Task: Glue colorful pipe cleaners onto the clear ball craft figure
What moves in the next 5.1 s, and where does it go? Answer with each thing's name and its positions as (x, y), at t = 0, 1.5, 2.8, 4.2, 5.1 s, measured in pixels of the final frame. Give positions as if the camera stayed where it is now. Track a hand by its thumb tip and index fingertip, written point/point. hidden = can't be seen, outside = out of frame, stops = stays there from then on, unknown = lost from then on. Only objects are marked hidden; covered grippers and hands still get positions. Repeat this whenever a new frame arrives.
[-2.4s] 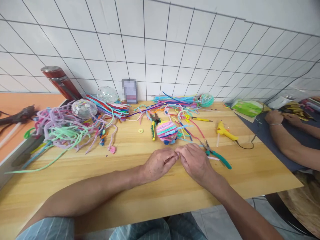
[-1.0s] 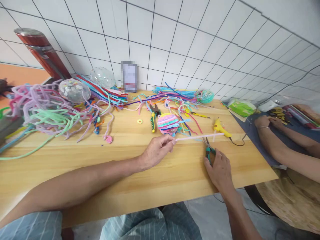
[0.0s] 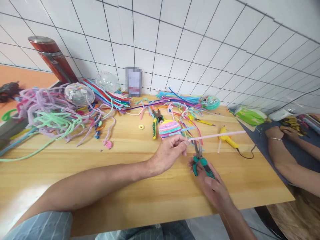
teal-handled pliers: (200, 162) (194, 161) (216, 174) (225, 164) (225, 164)
long pale pink pipe cleaner: (217, 135) (210, 151) (190, 156) stops
short pale pink pipe cleaner piece: hidden hidden (185, 150) (191, 157) (191, 156)
left hand: (183, 142)/(179, 148) (178, 153)/(178, 160) (179, 151)/(173, 159) (183, 157)/(179, 165) (179, 159)/(173, 167)
right hand: (197, 176)/(186, 159) (184, 172)/(180, 163) (205, 182)/(202, 168) (185, 156)/(184, 158) (187, 154)/(183, 155)

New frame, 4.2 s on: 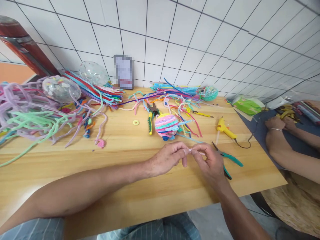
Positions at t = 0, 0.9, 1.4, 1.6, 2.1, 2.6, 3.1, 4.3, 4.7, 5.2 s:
short pale pink pipe cleaner piece: (190, 151) (190, 150) (182, 144) (176, 133) (170, 122) (165, 121) stops
pipe cleaner ball figure: (166, 126) (166, 126) (166, 126) (168, 126) (163, 117) (163, 122) (162, 121) (163, 122) stops
left hand: (182, 151)/(178, 160) (178, 153)/(171, 162) (155, 146)/(153, 139) (151, 144)/(153, 119) (156, 130)/(151, 112) (156, 136)/(156, 113) (152, 123)/(156, 113) (152, 125)/(155, 114) (150, 124)/(153, 116) (148, 124)/(149, 115)
right hand: (184, 150)/(183, 152) (185, 148)/(182, 149) (177, 143)/(176, 145) (169, 136)/(170, 138) (167, 123)/(166, 124) (165, 121)/(162, 122) (164, 120)/(162, 123) (164, 122)/(165, 125) (164, 122)/(166, 120) (163, 122)/(163, 123)

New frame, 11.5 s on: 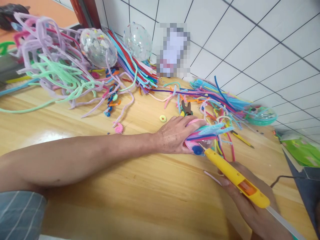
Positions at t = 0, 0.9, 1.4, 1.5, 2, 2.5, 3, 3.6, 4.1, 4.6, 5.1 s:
yellow hot glue gun: (236, 177) (232, 180) (231, 177) (231, 177) (229, 177) (225, 176) (227, 177) (228, 177) (229, 178) stops
right hand: (211, 176)/(207, 173) (213, 178)/(209, 172) (212, 179)/(210, 175) (212, 178)/(210, 176) (211, 177)/(209, 176) (217, 179)/(210, 172) (217, 178)/(210, 176) (212, 177)/(211, 178) (214, 178)/(214, 180) (215, 177)/(212, 180) (215, 175)/(209, 170)

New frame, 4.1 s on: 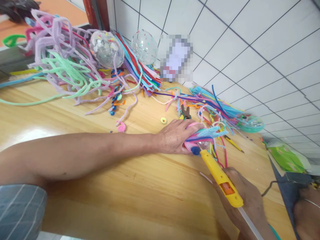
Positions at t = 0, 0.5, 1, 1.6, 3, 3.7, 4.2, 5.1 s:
yellow hot glue gun: (222, 179) (221, 177) (223, 178) (236, 178) (226, 174) stops
right hand: (208, 178)/(208, 181) (209, 177)/(206, 181) (209, 176)/(204, 171) (210, 176)/(207, 174) (203, 174)/(206, 181) (203, 174)/(205, 179) (203, 176)/(209, 184) (204, 174)/(207, 180)

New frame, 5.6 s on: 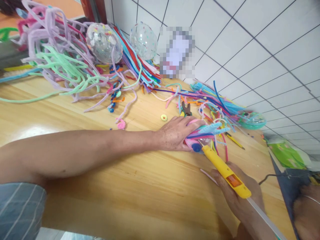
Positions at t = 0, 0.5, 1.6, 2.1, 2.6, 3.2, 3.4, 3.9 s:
yellow hot glue gun: (226, 172) (228, 172) (260, 159) (260, 160) (262, 162) (264, 165) stops
right hand: (205, 171)/(209, 176) (205, 173)/(206, 174) (244, 159)/(236, 168) (241, 160)/(234, 169) unknown

